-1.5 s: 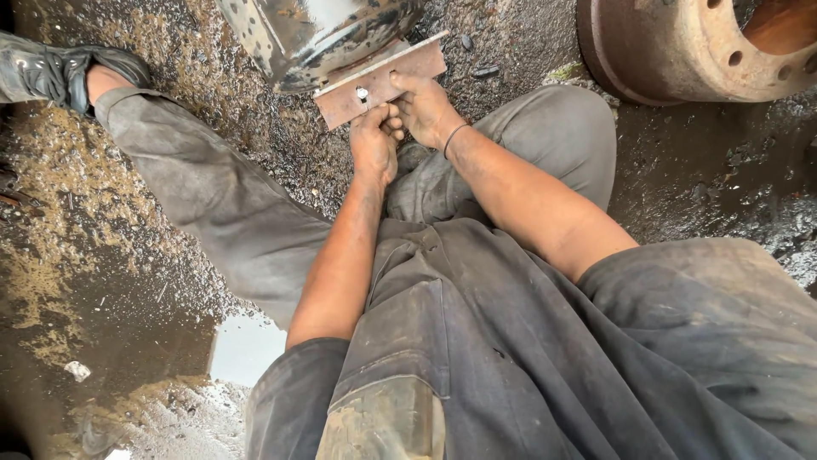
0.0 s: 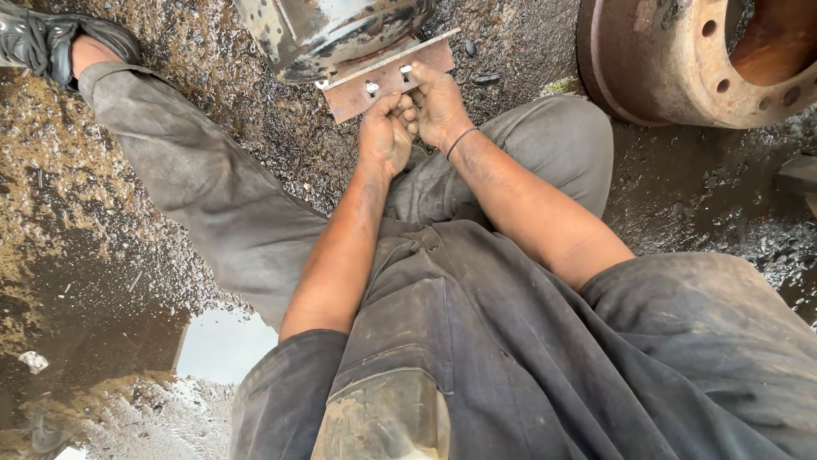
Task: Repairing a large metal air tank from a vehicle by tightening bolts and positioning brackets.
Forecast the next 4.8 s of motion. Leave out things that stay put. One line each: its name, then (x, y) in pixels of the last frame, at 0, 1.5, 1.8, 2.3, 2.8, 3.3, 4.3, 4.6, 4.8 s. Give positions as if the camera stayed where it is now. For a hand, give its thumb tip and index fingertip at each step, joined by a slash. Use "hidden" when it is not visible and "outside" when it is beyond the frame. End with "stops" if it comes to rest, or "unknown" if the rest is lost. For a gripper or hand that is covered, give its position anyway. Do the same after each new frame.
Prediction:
left hand: (394, 93)/(403, 97) (387, 83)/(399, 89) (385, 85)/(399, 82) (385, 83)/(402, 82) (383, 83)/(402, 80) (384, 82)/(400, 83) stops
right hand: (418, 62)/(401, 76) (405, 73)/(413, 74) (404, 77)/(404, 64) (397, 73)/(409, 69) (388, 74)/(412, 74) (399, 110)/(421, 120) (401, 118)/(426, 127) (400, 108)/(419, 114) (398, 95)/(411, 85)

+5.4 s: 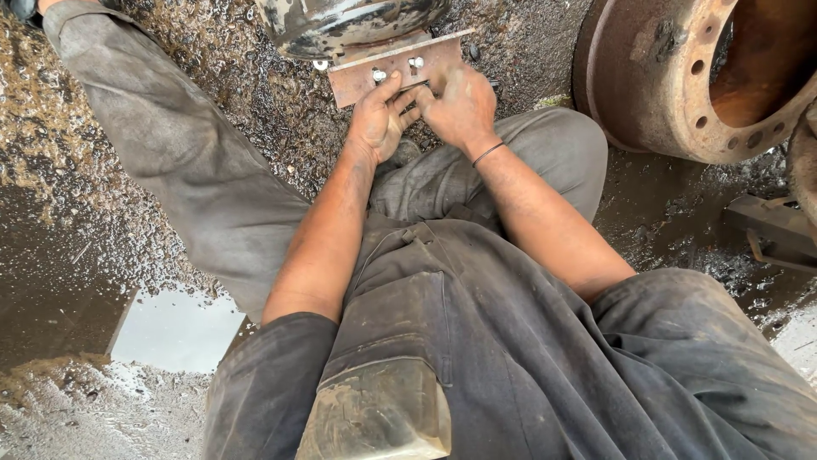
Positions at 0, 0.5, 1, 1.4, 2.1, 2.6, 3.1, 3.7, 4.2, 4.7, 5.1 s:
left hand: (395, 74)/(407, 73) (396, 75)/(409, 75) (395, 75)/(410, 74) (395, 76)/(409, 75) (394, 77)/(408, 78) (394, 77)/(408, 76) (392, 78)/(411, 72) (392, 79)/(411, 71) (392, 82)/(411, 77) (382, 92)/(394, 87) (361, 84)/(378, 83)
right hand: (415, 91)/(434, 90) (416, 105)/(428, 107) (413, 102)/(432, 97) (416, 97)/(426, 90) (409, 97)/(424, 84) (411, 81)/(424, 71) (403, 67)/(423, 79) (404, 67)/(418, 72) (405, 71)/(419, 70) (414, 81)/(425, 84) (379, 87)/(381, 77)

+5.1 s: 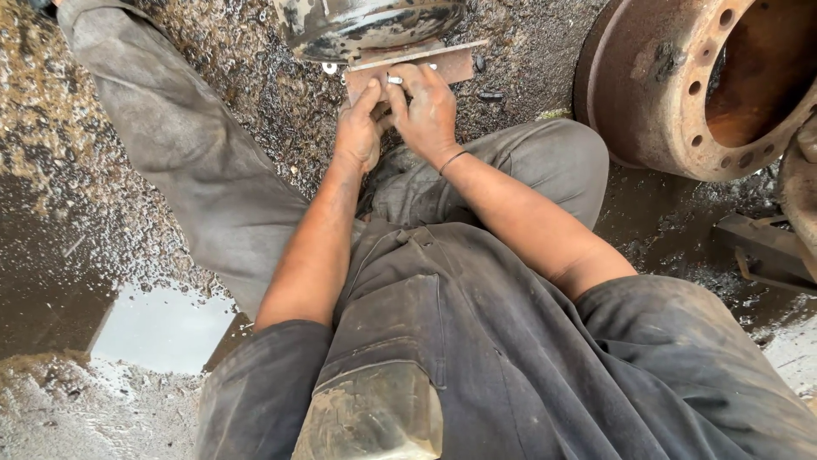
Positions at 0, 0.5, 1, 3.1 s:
rusty metal angle bracket: (410, 72) (410, 66) (408, 56) outside
left hand: (373, 81)/(390, 81) (375, 83)/(387, 77) (368, 68)/(387, 66) outside
right hand: (393, 85)/(394, 75) (389, 79)/(398, 75) (382, 65)/(395, 66) outside

